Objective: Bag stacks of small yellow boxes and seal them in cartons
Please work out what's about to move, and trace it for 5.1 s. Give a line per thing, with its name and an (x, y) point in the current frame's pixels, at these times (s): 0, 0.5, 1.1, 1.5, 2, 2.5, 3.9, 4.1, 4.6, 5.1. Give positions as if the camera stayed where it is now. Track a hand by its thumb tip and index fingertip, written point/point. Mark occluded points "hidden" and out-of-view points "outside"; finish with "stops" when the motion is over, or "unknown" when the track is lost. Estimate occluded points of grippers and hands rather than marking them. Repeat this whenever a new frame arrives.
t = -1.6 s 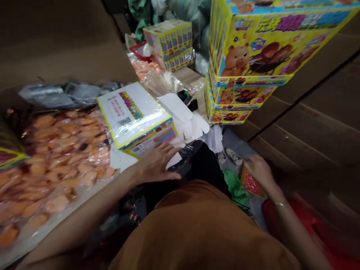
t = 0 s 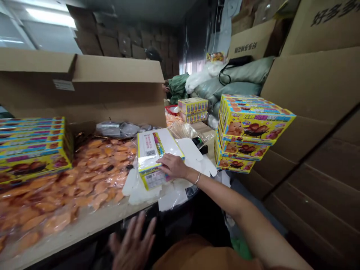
plastic-wrapped pack of yellow boxes with white barcode face: (159, 155) (156, 155) (157, 157) (158, 158) (158, 154) (160, 156) (161, 154) (162, 154) (163, 154) (166, 153)
left hand: (141, 240)/(153, 223) (180, 232)/(189, 228) (163, 195)/(167, 193) (157, 183)/(160, 184) (158, 174)/(158, 178) (157, 180)/(162, 180) (161, 173)/(161, 176) (161, 173)/(161, 177) (161, 172)/(159, 176) (167, 170)/(167, 157)
right hand: (157, 168)/(157, 166) (159, 168)/(158, 169) (158, 175)/(155, 175) (157, 177)/(160, 178) (164, 183)/(163, 178) (175, 182)/(174, 180) (182, 179)/(183, 181) (179, 188)/(183, 181) (179, 177)/(181, 172) (180, 177)/(179, 176)

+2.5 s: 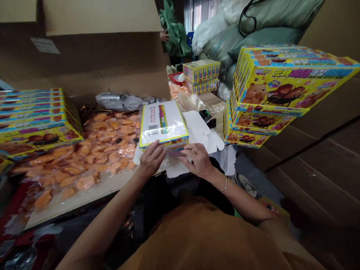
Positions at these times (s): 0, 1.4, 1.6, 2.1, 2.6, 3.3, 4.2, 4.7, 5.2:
plastic-wrapped pack of yellow boxes with white barcode face: (163, 127) (165, 125) (166, 126) (168, 126) (170, 124) (170, 125) (169, 129) (169, 129) (164, 129)
left hand: (163, 151)/(168, 151) (167, 145)/(167, 148) (167, 144)/(166, 148) (166, 144)/(165, 148) (172, 143)/(171, 128) (190, 142)/(191, 141) (197, 166)/(195, 157) (194, 172)/(193, 175) (189, 175)/(190, 180)
right hand: (181, 154)/(180, 152) (188, 151)/(189, 153) (185, 159)/(189, 153) (185, 149)/(187, 145) (186, 149)/(185, 148) (199, 141)/(198, 142) (206, 167)/(206, 169) (209, 170)/(207, 173) (177, 143)/(169, 138)

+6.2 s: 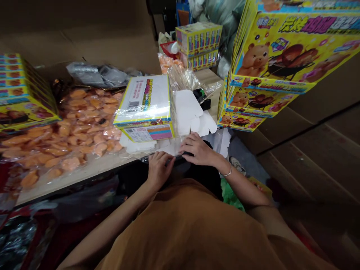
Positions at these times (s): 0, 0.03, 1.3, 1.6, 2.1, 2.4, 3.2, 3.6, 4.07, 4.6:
plastic-wrapped pack of yellow boxes with white barcode face: (146, 107) (146, 107) (144, 107) (144, 106) (146, 104) (145, 103) (140, 105) (137, 105) stops
left hand: (174, 157)/(173, 161) (174, 158)/(173, 161) (160, 131)/(162, 134) (165, 129)/(163, 131) (165, 126)/(165, 127) (165, 122)/(163, 126) (163, 119)/(165, 107) (165, 117)/(166, 111) (138, 148)/(133, 140) (123, 153)/(123, 157)
right hand: (183, 154)/(178, 153) (181, 151)/(175, 148) (162, 126)/(162, 130) (168, 139)/(162, 128) (175, 129)/(175, 131) (172, 116)/(171, 120) (161, 113)/(158, 99) (168, 121)/(159, 108) (156, 120)/(159, 121) (118, 128)/(120, 125)

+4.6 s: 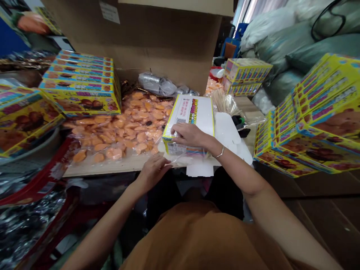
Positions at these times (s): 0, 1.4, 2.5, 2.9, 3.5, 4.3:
left hand: (170, 164)/(167, 167) (171, 135)/(167, 138) (158, 138)/(159, 141) (174, 131)/(172, 134) (176, 131)/(179, 123) (176, 130)/(172, 119)
right hand: (171, 139)/(172, 136) (175, 136)/(176, 136) (175, 138)/(168, 142) (172, 139)/(174, 130) (228, 138)/(225, 139) (219, 130)/(209, 125)

